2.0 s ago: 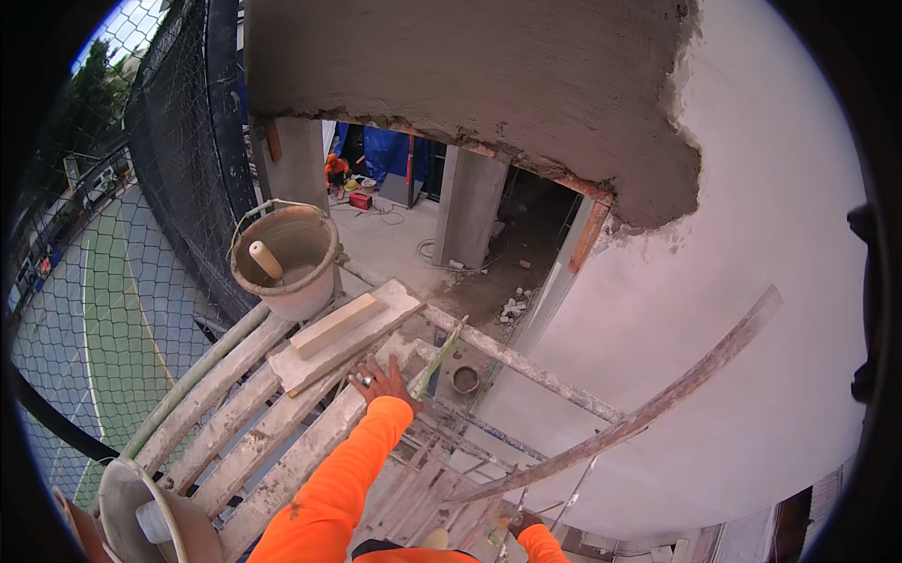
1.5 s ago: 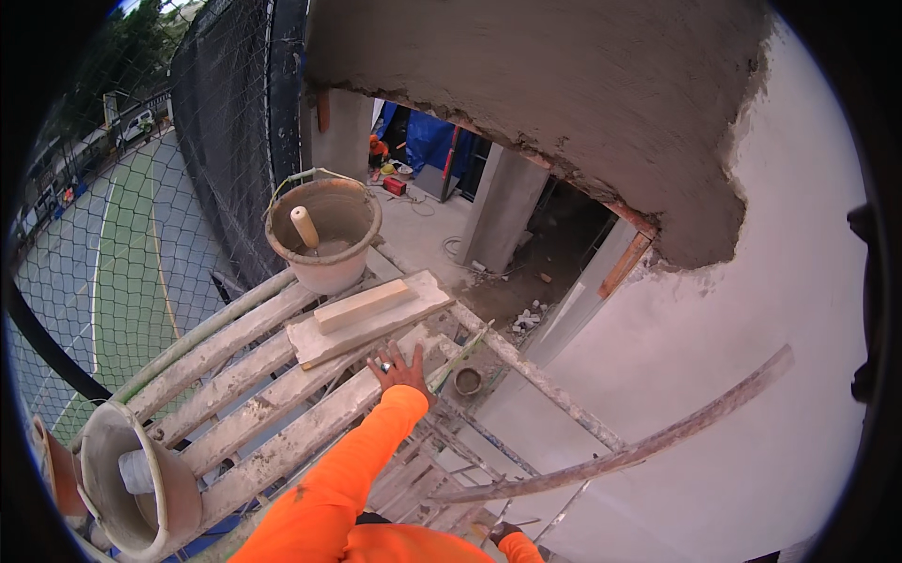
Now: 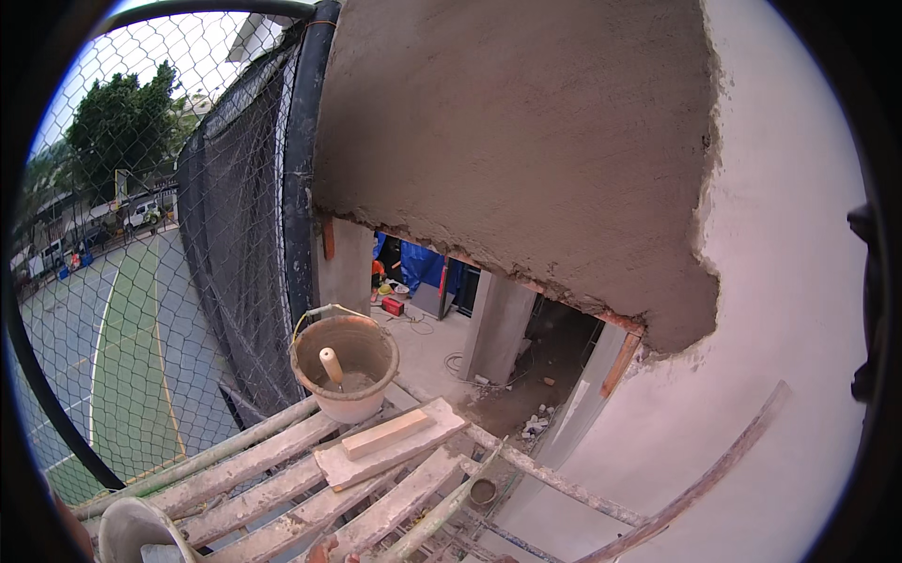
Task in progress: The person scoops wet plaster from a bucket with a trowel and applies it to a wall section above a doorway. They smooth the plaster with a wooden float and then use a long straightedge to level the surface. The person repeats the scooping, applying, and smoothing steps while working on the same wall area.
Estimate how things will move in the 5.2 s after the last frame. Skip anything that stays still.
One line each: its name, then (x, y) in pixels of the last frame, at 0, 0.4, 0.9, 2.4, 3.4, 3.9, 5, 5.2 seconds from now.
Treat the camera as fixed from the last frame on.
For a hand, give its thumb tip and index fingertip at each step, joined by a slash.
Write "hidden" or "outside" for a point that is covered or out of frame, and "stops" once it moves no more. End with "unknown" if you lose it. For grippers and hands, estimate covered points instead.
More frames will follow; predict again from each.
steel trowel with wooden handle: (335, 376) (335, 376) (335, 376) (335, 376) (335, 376) (335, 376) (377, 395) (385, 373)
left hand: (355, 555)/(335, 538) (404, 561)/(388, 538) outside/(404, 546) outside (410, 546)/(409, 542) (326, 468)/(323, 464) (333, 408)/(323, 405) (335, 411)/(324, 409)
right hand: outside/(489, 557) (470, 552)/(480, 526) (481, 561)/(490, 541) outside outside (460, 525)/(463, 523) (391, 383)/(383, 375) (402, 365)/(394, 356)

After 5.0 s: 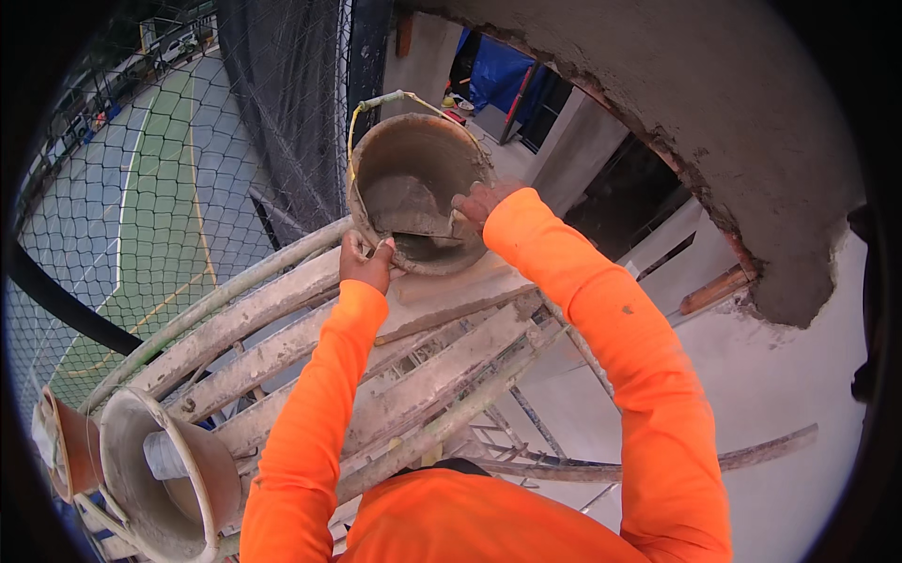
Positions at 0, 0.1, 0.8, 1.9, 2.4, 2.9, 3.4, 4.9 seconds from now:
mortar bucket with yellow wire handle: (420, 194) (425, 196) (430, 195) (402, 189) (386, 189) (394, 190) (396, 192) (413, 192)
steel trowel with wooden handle: (451, 225) (469, 200) (460, 232) (704, 269) (820, 229) (846, 276) hidden (512, 192)
left hand: (392, 236)/(378, 230) (394, 241)/(379, 235) (402, 244)/(385, 234) (355, 229)/(339, 223) (338, 219)/(323, 220) (341, 224)/(327, 230) (342, 229)/(328, 231) (352, 231)/(348, 234)
right hand: (477, 215)/(467, 201) (498, 196)/(488, 180) (470, 239)/(472, 226) (721, 288)/(733, 270) (818, 231)/(799, 223) (837, 296)/(843, 298) unknown

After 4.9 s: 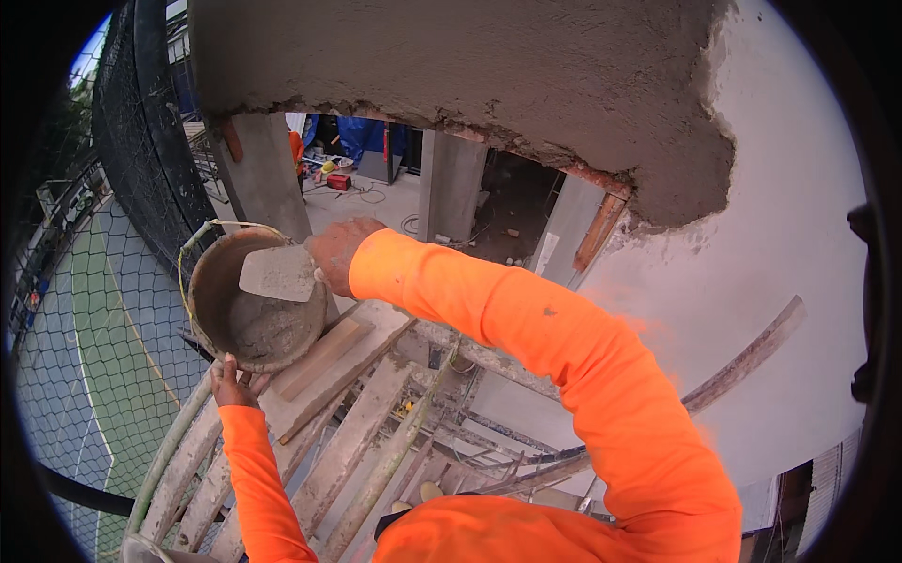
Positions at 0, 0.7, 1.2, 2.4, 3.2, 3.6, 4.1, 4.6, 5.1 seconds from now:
steel trowel with wooden handle: (307, 269) (268, 299) stops
rectangular wooden float: (333, 360) (330, 361) (398, 354) (653, 74) (654, 37) (652, 39) (726, 101) (717, 90) (747, 50)
left hand: (228, 355)/(229, 358) (210, 334)/(216, 338) (206, 379)/(204, 380) (282, 423)/(270, 413) (306, 410)/(297, 393) (305, 419)/(300, 411) (293, 426)/(289, 421) (318, 415)/(314, 405) (325, 411)/(322, 397)
right hand: (331, 273)/(332, 258) (336, 362)/(318, 339) (403, 362)/(395, 336) (648, 84)/(680, 78) (650, 33)/(689, 24) (643, 38)/(688, 30) (724, 94)/(757, 97) (721, 85)/(747, 79) (745, 32)/(776, 44)

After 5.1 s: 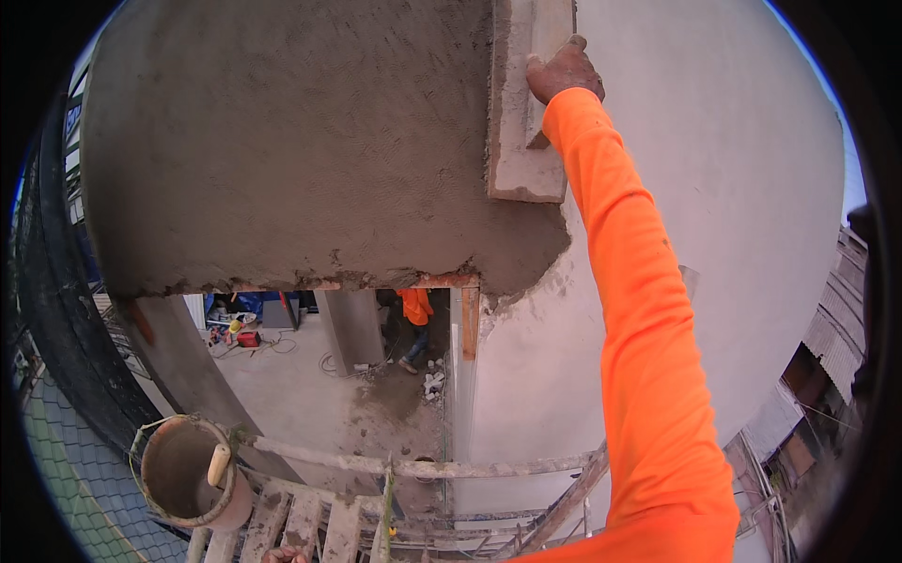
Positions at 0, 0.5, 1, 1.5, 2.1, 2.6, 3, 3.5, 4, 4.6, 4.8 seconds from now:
rectangular wooden float: (536, 84) (458, 112) (452, 91) (453, 111) (450, 139) (448, 111) (442, 322) (328, 520) (293, 535) stops
left hand: (300, 558)/(293, 547) (298, 561)/(290, 551) (298, 562)/(289, 552) outside/(299, 562) outside outside outside outside outside outside outside
right hand: (529, 67)/(564, 55) (453, 110)/(484, 82) (442, 93)/(479, 69) (445, 111)/(481, 82) (443, 137)/(477, 111) (446, 113)/(481, 83) (445, 342)/(474, 309) (319, 516)/(333, 490) outside/(373, 552) outside outside

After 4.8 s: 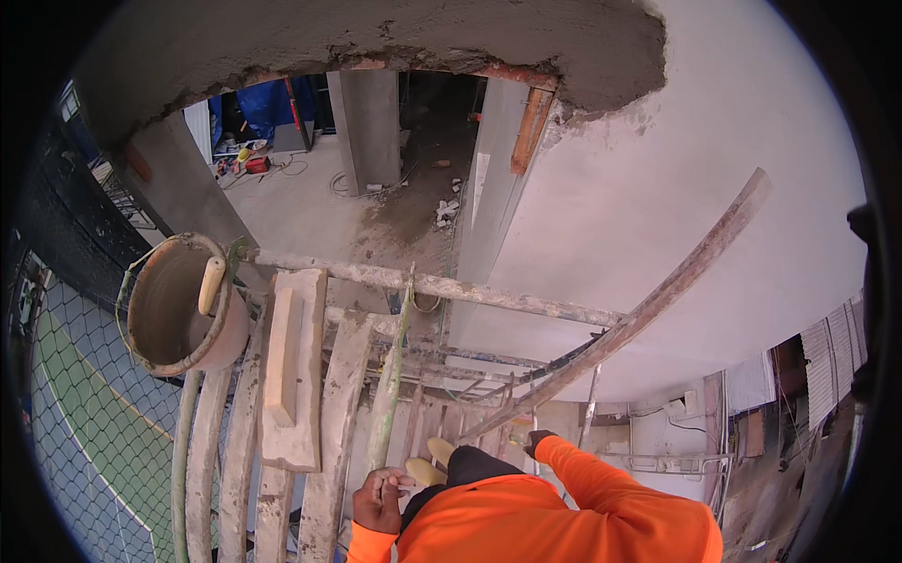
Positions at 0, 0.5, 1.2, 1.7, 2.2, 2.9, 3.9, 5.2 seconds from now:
left hand: (389, 478)/(398, 473) (376, 490)/(389, 488) (368, 491)/(362, 487) (363, 497)/(357, 496) (351, 518)/(346, 517) (353, 501)/(346, 500) (387, 511)/(389, 509) (203, 431)/(201, 427)
right hand: (523, 449)/(530, 440) (490, 418)/(493, 402) (497, 403)/(499, 391) (462, 420)/(469, 411) (365, 440)/(364, 433) (378, 449)/(371, 444) (372, 452)/(367, 444) (373, 437)/(362, 427)

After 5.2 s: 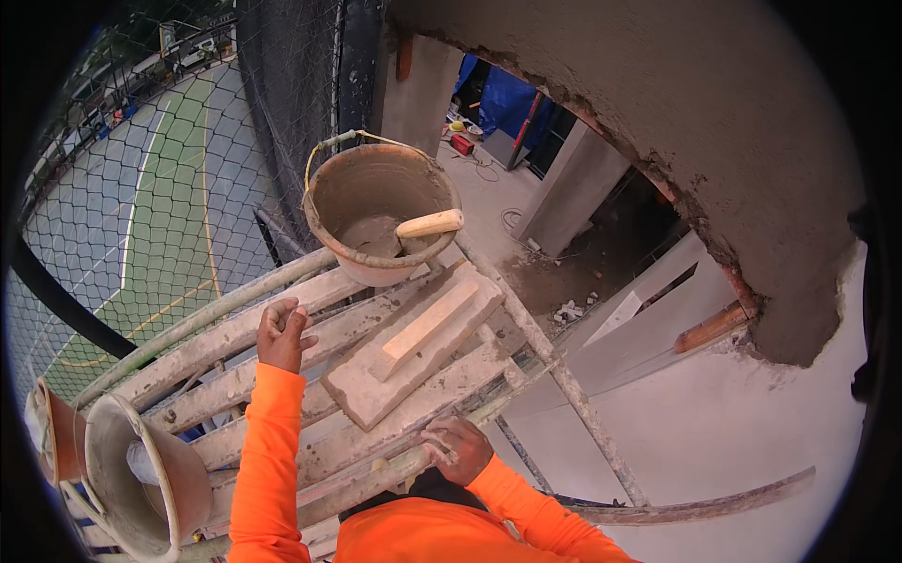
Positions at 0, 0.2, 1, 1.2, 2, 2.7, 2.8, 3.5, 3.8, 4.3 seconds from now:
mortar bucket with yellow wire handle: (382, 213) (382, 213) (321, 238) (310, 250) (310, 250) (310, 250) (310, 250) (310, 250) (310, 251) (319, 270)
steel trowel with wooden handle: (409, 229) (409, 229) (409, 229) (409, 229) (409, 229) (409, 229) (409, 229) (409, 229) (409, 229) (358, 284)
rectangular wooden float: (417, 338) (417, 338) (604, 251) (646, 135) (568, 63) (556, 62) (560, 62) (687, 162) (444, 359) (455, 380)
left hand: (300, 309)/(296, 302) (301, 280)/(299, 282) (253, 275)/(259, 280) (227, 319)/(237, 329) (299, 414)/(294, 413) (326, 401)/(321, 403) (331, 398)/(325, 400) (277, 388)/(274, 386) (240, 259)/(238, 270) (280, 312)/(259, 303)
right hand: (432, 443)/(432, 430) (469, 369)/(471, 343) (642, 283)/(631, 248) (679, 170)/(674, 135) (569, 60)/(558, 44) (550, 67)/(543, 47) (553, 64)/(545, 46) (709, 199)/(720, 167) (472, 372)/(485, 342) (375, 284)/(365, 261)

